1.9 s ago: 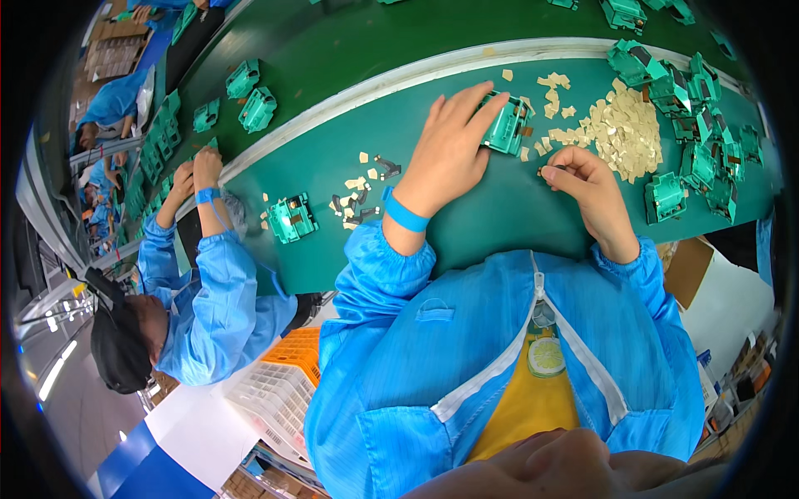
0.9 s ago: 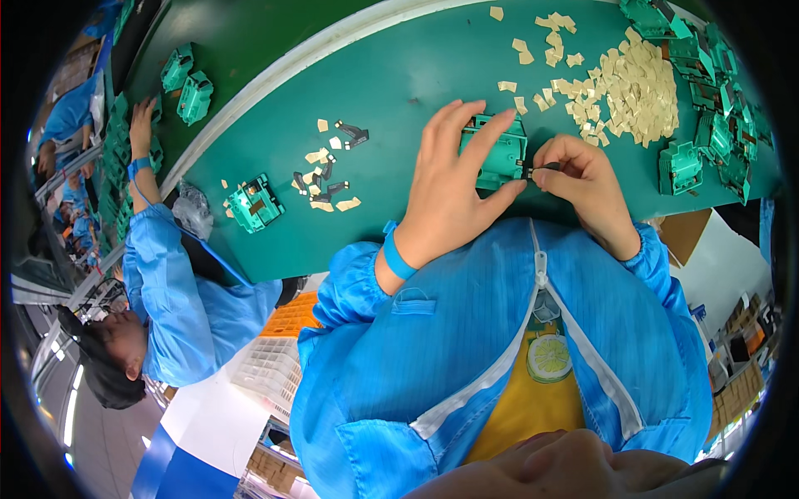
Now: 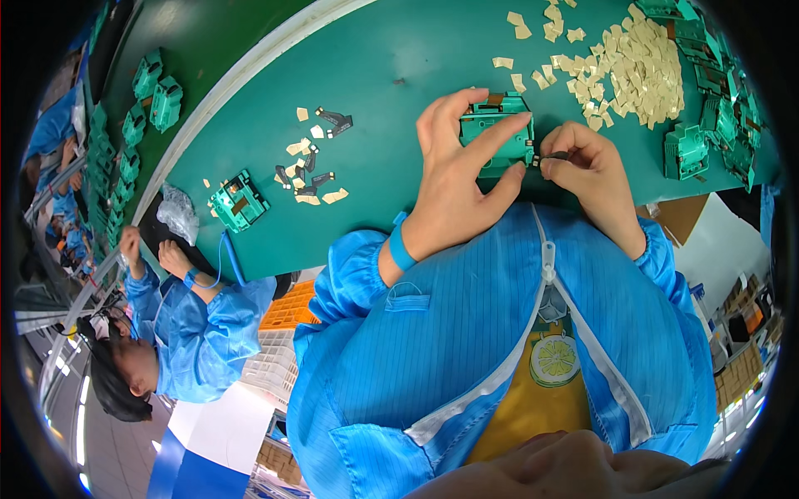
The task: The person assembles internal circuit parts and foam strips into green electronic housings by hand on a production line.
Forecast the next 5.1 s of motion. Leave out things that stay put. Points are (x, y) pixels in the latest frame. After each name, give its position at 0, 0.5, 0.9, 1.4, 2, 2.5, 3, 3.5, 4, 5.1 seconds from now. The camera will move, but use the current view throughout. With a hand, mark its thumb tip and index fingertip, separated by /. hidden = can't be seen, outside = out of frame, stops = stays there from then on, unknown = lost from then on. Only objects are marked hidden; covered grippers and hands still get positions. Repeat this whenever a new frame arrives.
green plastic housing: (498, 135) (498, 133) (498, 132) (497, 132) (500, 139) (502, 137) (497, 138) (498, 135) (395, 37) hidden
black flex circuit strip: (549, 157) (547, 155) (546, 153) (545, 150) (540, 149) (523, 163) (513, 164) (514, 161) hidden hidden
left hand: (509, 170)/(527, 122) (508, 165)/(526, 123) (511, 165)/(524, 123) (514, 164)/(524, 124) (512, 180)/(506, 106) (505, 187)/(496, 116) (486, 180)/(490, 116) (488, 178)/(490, 112) (445, 126)/(409, 74) (402, 142)/(399, 128)
right hand: (543, 164)/(555, 162) (536, 164)/(549, 160) (535, 165)/(545, 160) (540, 161)/(549, 158) (547, 152)/(553, 151) (532, 170)/(540, 170) (522, 173)/(533, 175) (522, 169)/(538, 167) (423, 34)/outside unknown

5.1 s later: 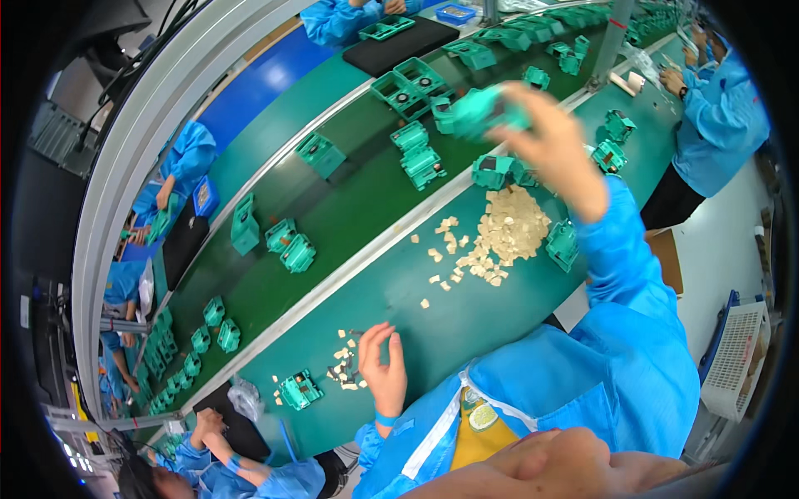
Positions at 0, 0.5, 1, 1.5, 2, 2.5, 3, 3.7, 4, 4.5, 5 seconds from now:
green plastic housing: (481, 114) (582, 101) hidden hidden hidden hidden hidden hidden hidden hidden hidden
black flex circuit strip: (360, 334) (360, 334) (360, 334) (367, 332) (396, 334) (348, 337) (404, 326) (443, 301) (459, 281) (482, 264) (465, 273)
left hand: (395, 335)/(393, 328) (392, 344)/(384, 335) (347, 345)/(344, 341) (362, 331)/(355, 327) (395, 341)/(392, 333) (344, 344)/(339, 335) (396, 331)/(391, 323) (436, 307)/(434, 300) (389, 274)/(389, 274) (471, 269)/(470, 253) (462, 284)/(461, 277)
right hand: (475, 148)/(480, 112) (582, 103)/(590, 94) unknown

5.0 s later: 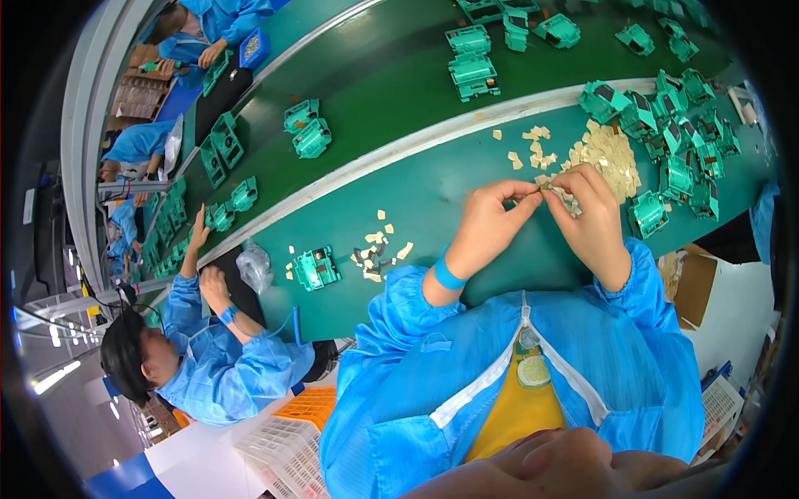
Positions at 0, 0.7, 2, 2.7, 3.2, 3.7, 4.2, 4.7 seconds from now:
green plastic housing: (516, 29) (516, 29) (481, 45) (487, 200) (472, 215) (467, 217) (476, 231) (477, 233)
black flex circuit strip: (543, 188) (534, 202) hidden (551, 162) (527, 212) (530, 214) (526, 229) (523, 229)
left hand: (537, 200)/(535, 192) (526, 213)/(528, 206) (462, 190)/(459, 182) (496, 223)/(495, 205) (474, 214)/(473, 189) (480, 244)/(474, 197) (500, 261)/(492, 212) (501, 264)/(493, 212)
right hand: (553, 195)/(555, 185) (552, 194)/(552, 189) (496, 42)/(498, 2) (553, 170)/(555, 166) (531, 206)/(535, 208) (532, 208)/(535, 210) (527, 229)/(537, 228) (524, 233)/(536, 230)

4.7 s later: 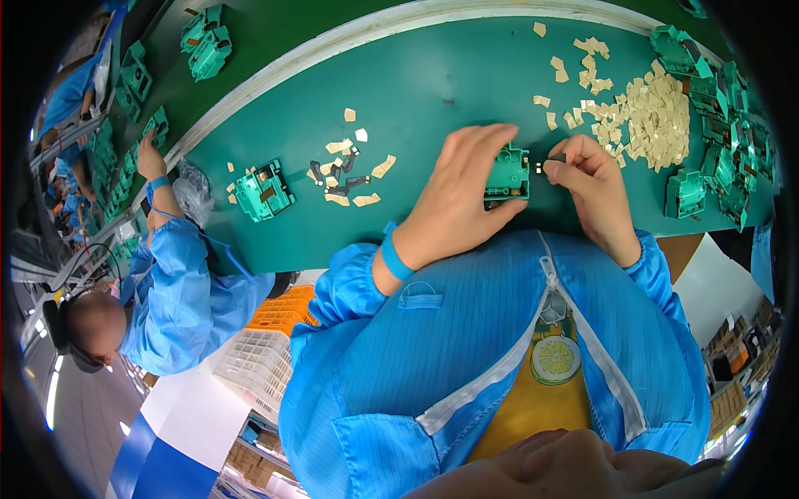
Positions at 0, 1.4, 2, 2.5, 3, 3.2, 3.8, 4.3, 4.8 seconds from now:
green plastic housing: (503, 173) (519, 151) (520, 151) (520, 152) (525, 157) (526, 160) (522, 173) (516, 175) (510, 181)
black flex circuit strip: (549, 163) (560, 177) (557, 176) (554, 177) (543, 172) (542, 175) (521, 189) (513, 193) (514, 184)
left hand: (513, 201)/(517, 134) (522, 177)/(543, 143) (524, 182)/(540, 145) (524, 183)/(537, 145) (524, 187)/(534, 140) (525, 195)/(528, 138) (502, 210)/(501, 148) (491, 201)/(493, 146) (501, 203)/(492, 143)
right hand: (549, 167)/(566, 168) (556, 182)/(574, 181) (550, 183)/(569, 181) (548, 182)/(565, 183) (550, 177)/(562, 177) (546, 177)/(556, 179) (531, 196)/(537, 195) (522, 195)/(531, 196) (525, 178)/(546, 153)

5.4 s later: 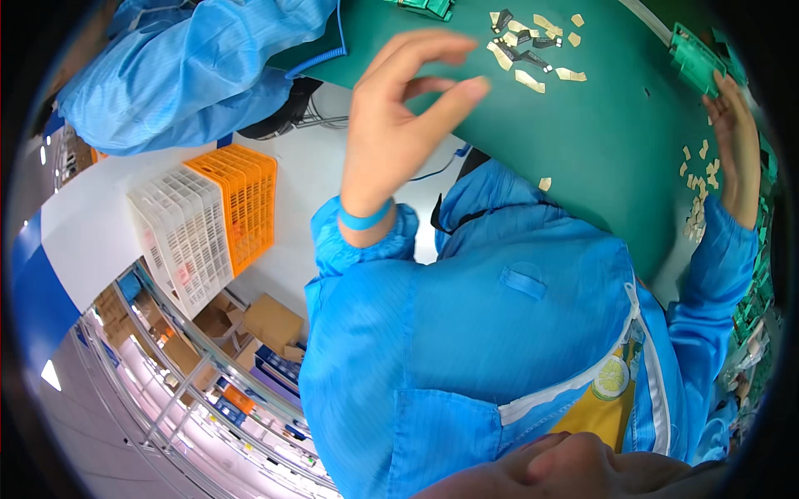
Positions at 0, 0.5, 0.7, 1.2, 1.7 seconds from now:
green plastic housing: (699, 62) (671, 7) (680, 18) hidden hidden
left hand: (483, 93)/(479, 47) (550, 204)/(556, 197) (591, 198)/(595, 191) (597, 202)/(605, 190) (550, 107)/(556, 80)
right hand: (722, 80)/(714, 68) (679, 5)/(674, 7) (682, 13)/(685, 18) (559, 89)/(563, 84) (633, 177)/(640, 172)

